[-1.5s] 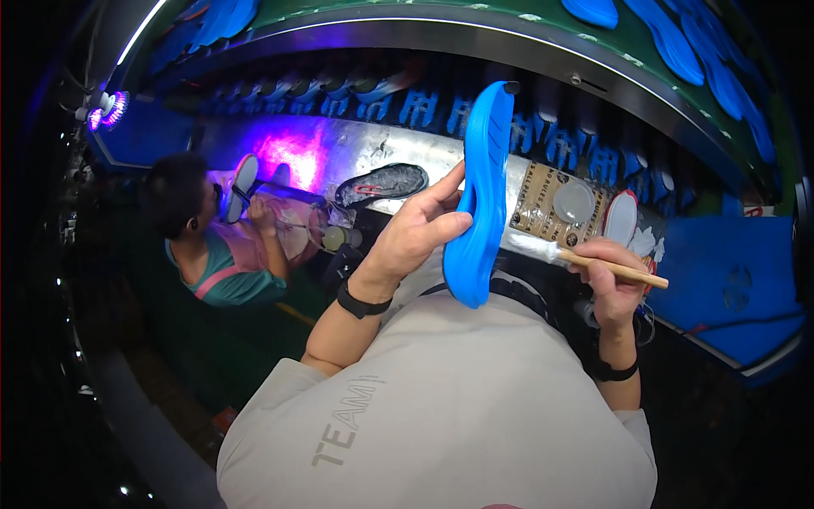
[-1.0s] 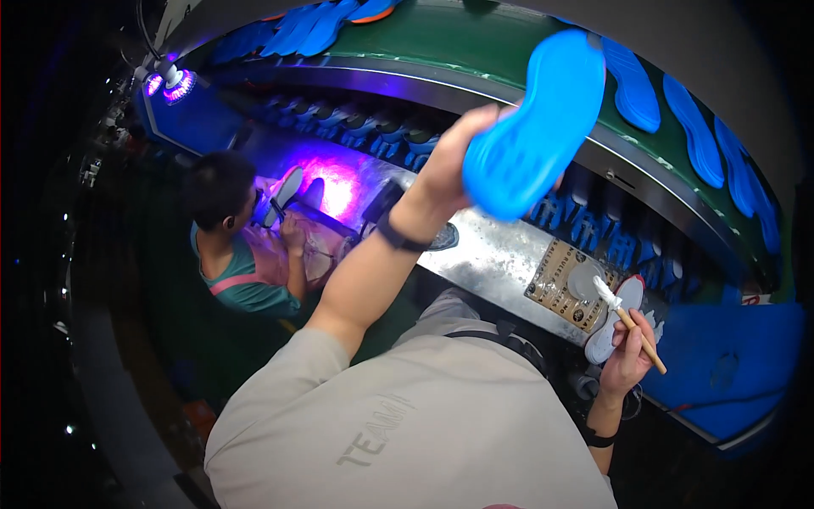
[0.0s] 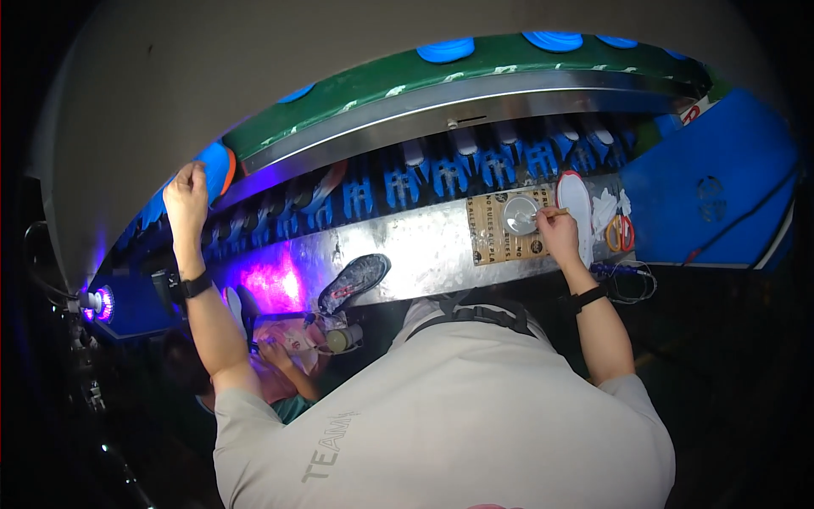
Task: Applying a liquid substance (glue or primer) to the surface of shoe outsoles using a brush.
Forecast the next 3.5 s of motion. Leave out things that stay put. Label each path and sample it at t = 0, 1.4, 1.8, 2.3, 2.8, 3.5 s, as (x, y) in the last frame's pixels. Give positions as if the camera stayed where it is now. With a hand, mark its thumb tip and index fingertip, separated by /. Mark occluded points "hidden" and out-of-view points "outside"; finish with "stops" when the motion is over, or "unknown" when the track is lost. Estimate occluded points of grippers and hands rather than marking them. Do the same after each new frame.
wooden-handled brush: (549, 214) (525, 232) (509, 253) (522, 266) (532, 268) (532, 285)
blue shoe outsole: (212, 172) (397, 260) (413, 260) (409, 248) (412, 241) (395, 233)
left hand: (205, 169)/(199, 165) (408, 330)/(392, 248) (425, 328)/(403, 247) (418, 318)/(402, 234) (429, 317)/(398, 226) (429, 323)/(385, 227)
right hand: (540, 214)/(541, 216) (504, 237)/(492, 221) (505, 253)/(493, 243) (517, 267)/(504, 262) (528, 268)/(514, 263) (526, 286)/(512, 280)

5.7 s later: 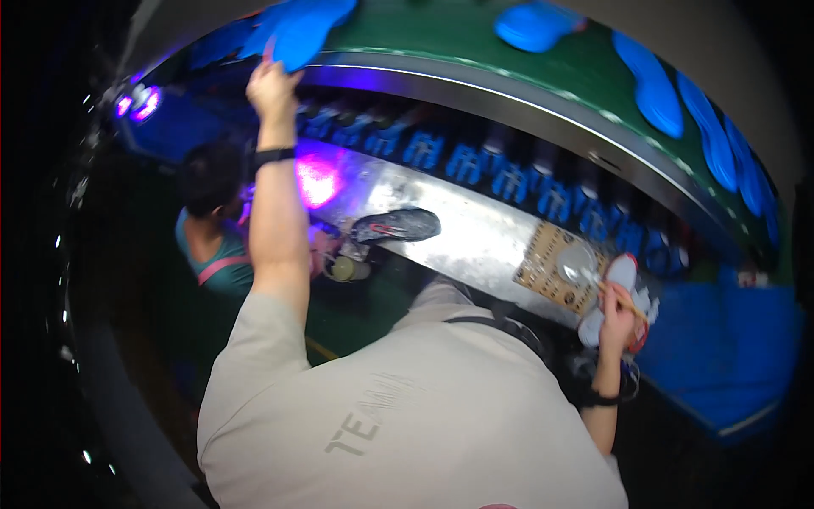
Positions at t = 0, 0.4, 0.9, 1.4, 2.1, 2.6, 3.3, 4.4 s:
wooden-handled brush: (617, 298) (614, 286) (613, 290) (618, 272) (625, 264) (609, 286) (582, 313) (584, 323)
blue shoe outsole: (300, 28) (432, 244) (503, 257) (522, 263) (522, 270) (517, 264) (502, 253) (446, 89)
left hand: (300, 58)/(292, 59) (383, 155)/(403, 156) (486, 279)/(511, 242) (504, 289)/(526, 247) (506, 291)/(531, 256) (496, 294)/(520, 245) (481, 280)/(507, 229) (417, 81)/(473, 85)
right hand: (610, 294)/(609, 288) (601, 278)/(600, 277) (604, 283)/(603, 278) (615, 271)/(611, 256) (618, 261)/(616, 246) (597, 286)/(592, 273) (575, 313)/(570, 300) (596, 331)/(583, 313)

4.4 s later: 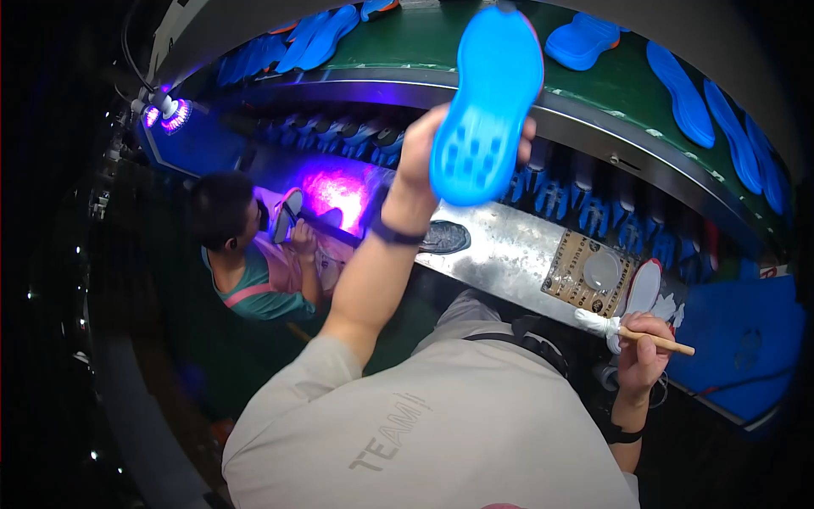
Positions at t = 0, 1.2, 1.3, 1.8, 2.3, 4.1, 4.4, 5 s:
wooden-handled brush: (633, 335) (626, 281) (635, 280) (643, 284) (622, 273) (589, 325) (596, 330) (606, 313)
blue shoe outsole: (488, 108) (500, 49) stops
blue shoe outsole: hidden (350, 116) (396, 215) (488, 274) (524, 277) (502, 262) (486, 245) (412, 43)
left hand: (462, 101)/(518, 104) (275, 122)/(286, 108) (328, 153)/(350, 143) (468, 281)/(495, 252) (501, 296)/(528, 251) (479, 281)/(510, 233) (462, 256)/(495, 223) (408, 42)/(394, 36)
right hand: (644, 341)/(631, 325) (620, 278)/(619, 279) (625, 276)/(623, 277) (630, 275)/(627, 273) (614, 273)/(609, 260) (582, 323)/(575, 309) (596, 333)/(587, 319) (607, 315)/(599, 302)

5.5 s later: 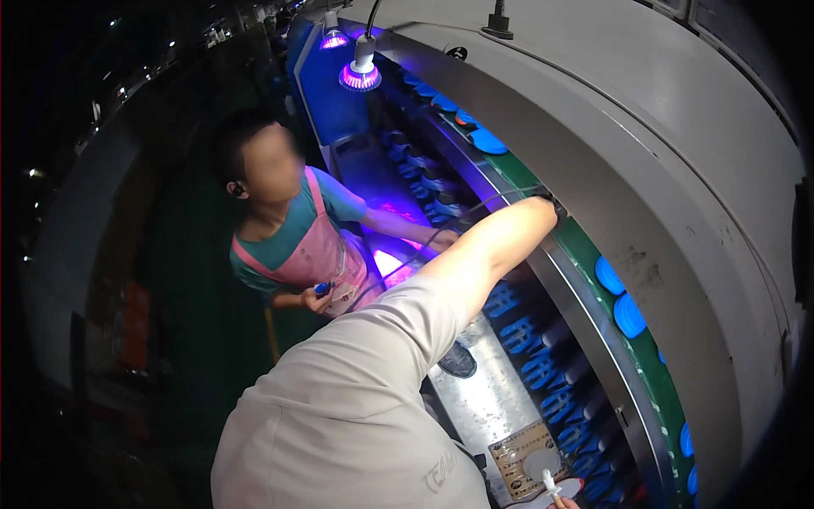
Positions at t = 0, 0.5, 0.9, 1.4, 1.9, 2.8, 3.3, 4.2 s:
wooden-handled brush: (555, 492) (569, 484) (557, 483) (563, 492) (571, 482) (548, 496) (545, 497) outside
blue shoe outsole: hidden (563, 212) (572, 218) (557, 300) (529, 425) (532, 434) (537, 428) (537, 417)
left hand: (589, 187)/(594, 171) (543, 201)/(543, 200) (537, 223)/(533, 225) (521, 303)/(556, 311) (487, 467)/(528, 402) (485, 475)/(532, 411) (480, 475)/(535, 406) (469, 471)/(532, 399)
right hand: (550, 507)/(560, 503) (564, 482)/(563, 478) (554, 478)/(553, 478) (558, 483)/(559, 479) (568, 480)/(574, 468) (544, 492)/(549, 482) (540, 495)/(545, 485) (520, 506)/(522, 497)

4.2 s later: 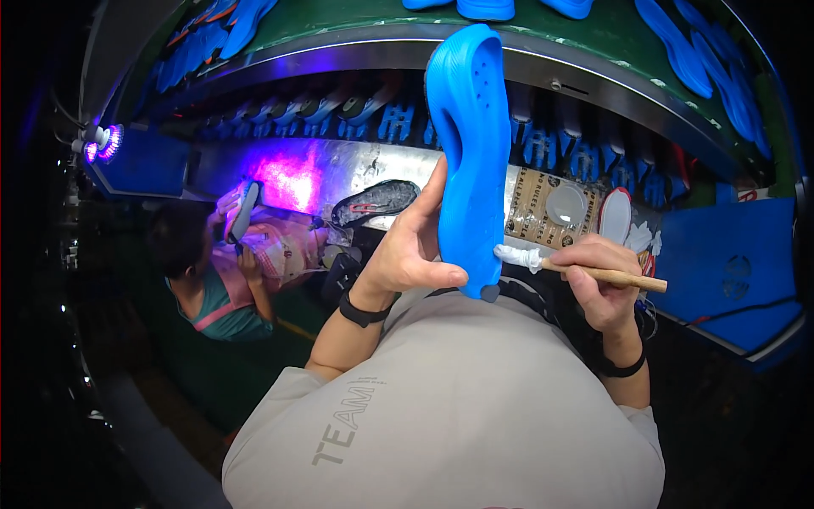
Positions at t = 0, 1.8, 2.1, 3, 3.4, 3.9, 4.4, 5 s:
wooden-handled brush: (581, 270) (592, 247) (600, 238) (597, 215) (597, 203) (565, 216) (559, 212) (554, 237)
blue shoe outsole: hidden hidden (236, 45) (434, 219) (456, 212) (461, 219) (454, 217) (449, 205)
left hand: (466, 280)/(453, 155) (266, 2)/(259, 6) (232, 52)/(218, 66) (406, 224)/(451, 187) (438, 230)/(458, 186) (441, 241)/(471, 193) (435, 243)/(464, 193) (430, 229)/(454, 171)
right hand: (569, 269)/(558, 257) (592, 246)/(582, 237) (594, 234)/(588, 227) (590, 213)/(588, 209) (588, 198)/(580, 190) (552, 217)/(543, 207) (548, 214)/(538, 204) (547, 235)/(534, 224)

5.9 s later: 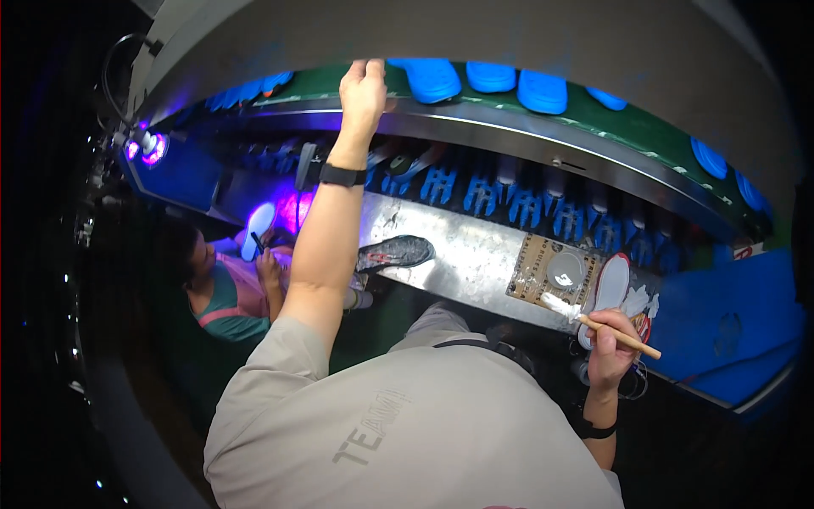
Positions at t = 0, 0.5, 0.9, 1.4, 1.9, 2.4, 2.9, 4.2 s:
wooden-handled brush: (605, 331) (580, 314) (599, 315) (593, 280) (611, 281) (594, 275) (594, 277) (561, 315)
blue shoe outsole: hidden hidden hidden (348, 124) (382, 126) (425, 199) (446, 239) (473, 241)
left hand: (381, 58)/(375, 56) (578, 114)/(579, 101) (431, 77)/(435, 65) (341, 116)/(339, 111) (336, 148)/(390, 133) (407, 265)/(437, 209) (433, 298)/(450, 234) (453, 311)/(474, 234)
right hand: (604, 329)/(595, 317) (572, 309)/(568, 301) (593, 306)/(592, 301) (587, 278)/(587, 278) (612, 271)/(602, 282) (586, 271)/(582, 275) (586, 274)/(579, 268) (550, 314)/(542, 305)

